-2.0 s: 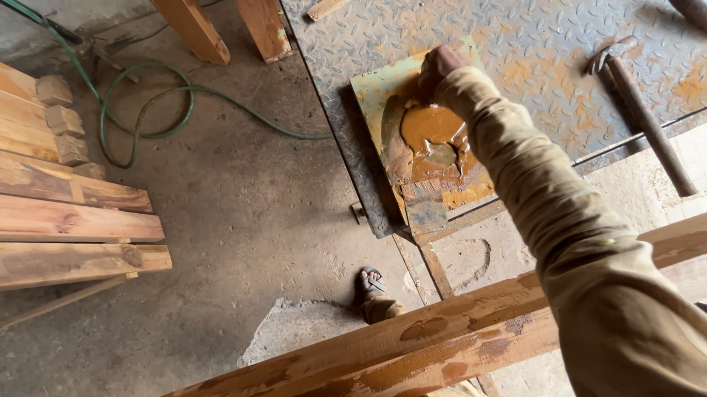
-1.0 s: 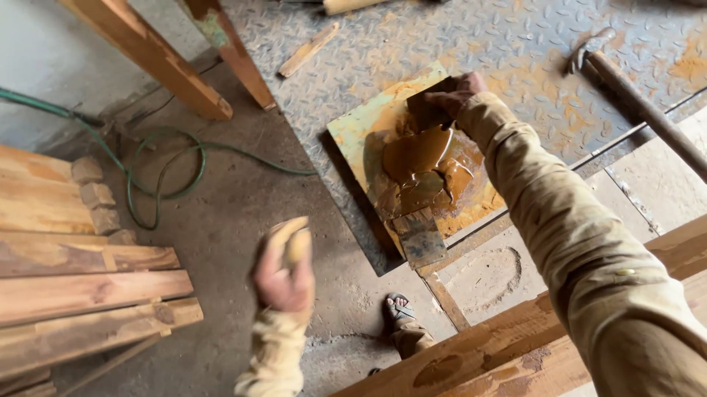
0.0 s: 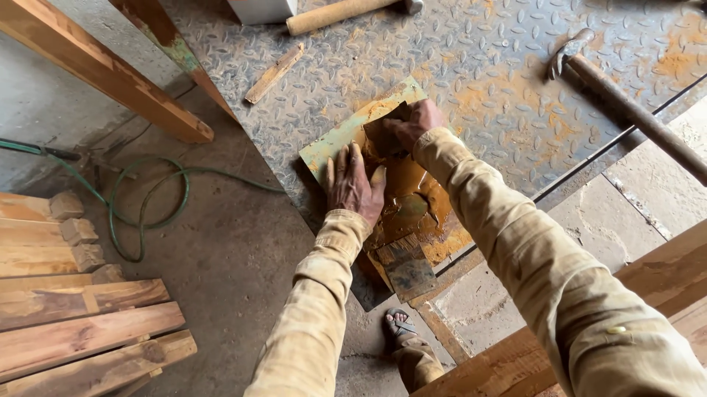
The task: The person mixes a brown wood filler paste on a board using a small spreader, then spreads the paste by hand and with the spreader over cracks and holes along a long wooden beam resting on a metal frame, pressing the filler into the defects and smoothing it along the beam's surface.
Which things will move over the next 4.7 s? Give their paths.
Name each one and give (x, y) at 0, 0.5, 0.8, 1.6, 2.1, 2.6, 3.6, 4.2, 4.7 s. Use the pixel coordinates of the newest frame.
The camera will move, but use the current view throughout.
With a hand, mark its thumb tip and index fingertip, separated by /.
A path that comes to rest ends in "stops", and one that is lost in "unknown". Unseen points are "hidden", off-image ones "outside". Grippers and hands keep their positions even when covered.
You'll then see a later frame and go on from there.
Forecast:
flat metal spreader: (387, 130) (386, 134) (386, 133) (465, 139) (462, 197) (461, 236) (370, 121) (362, 137) (364, 140)
left hand: (382, 167)/(350, 140) (370, 165)/(339, 133) (379, 181)/(353, 143) (311, 200)/(295, 179) (299, 248)/(292, 234) (279, 265)/(274, 255) (265, 298)/(262, 285) (253, 319)/(253, 303) (258, 318)/(258, 302)
right hand: (386, 123)/(409, 119) (384, 127)/(405, 135) (383, 127)/(405, 137) (463, 129)/(464, 127) (463, 200)/(457, 189) (498, 238)/(459, 232) (380, 124)/(378, 121) (368, 136)/(370, 134) (365, 142)/(366, 137)

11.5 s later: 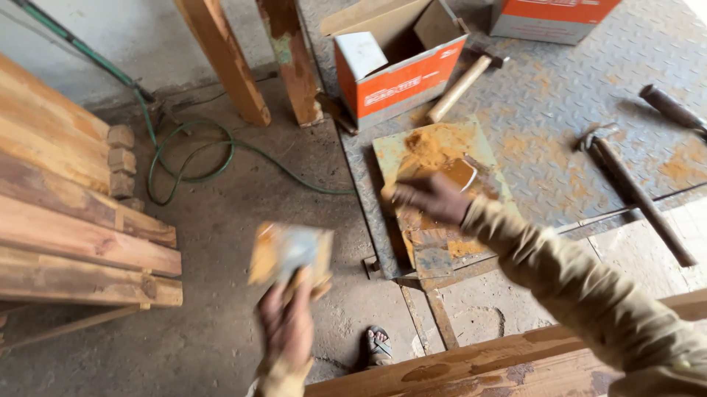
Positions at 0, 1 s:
flat metal spreader: (292, 255) (456, 147)
left hand: (319, 261)/(329, 253) (429, 164)/(420, 130)
right hand: (395, 192)/(391, 191) (465, 145)/(460, 149)

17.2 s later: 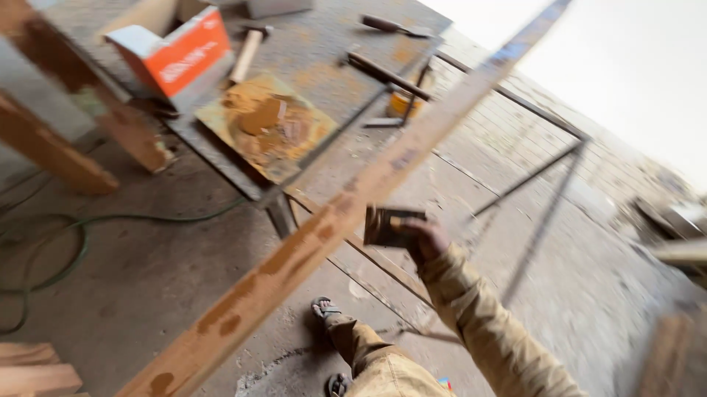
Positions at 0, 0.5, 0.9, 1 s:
flat metal spreader: (392, 227) (532, 340) (616, 369) (630, 372)
right hand: (406, 221)/(394, 213) (538, 336)/(526, 324) (630, 365)/(620, 359) (646, 373)/(636, 369)

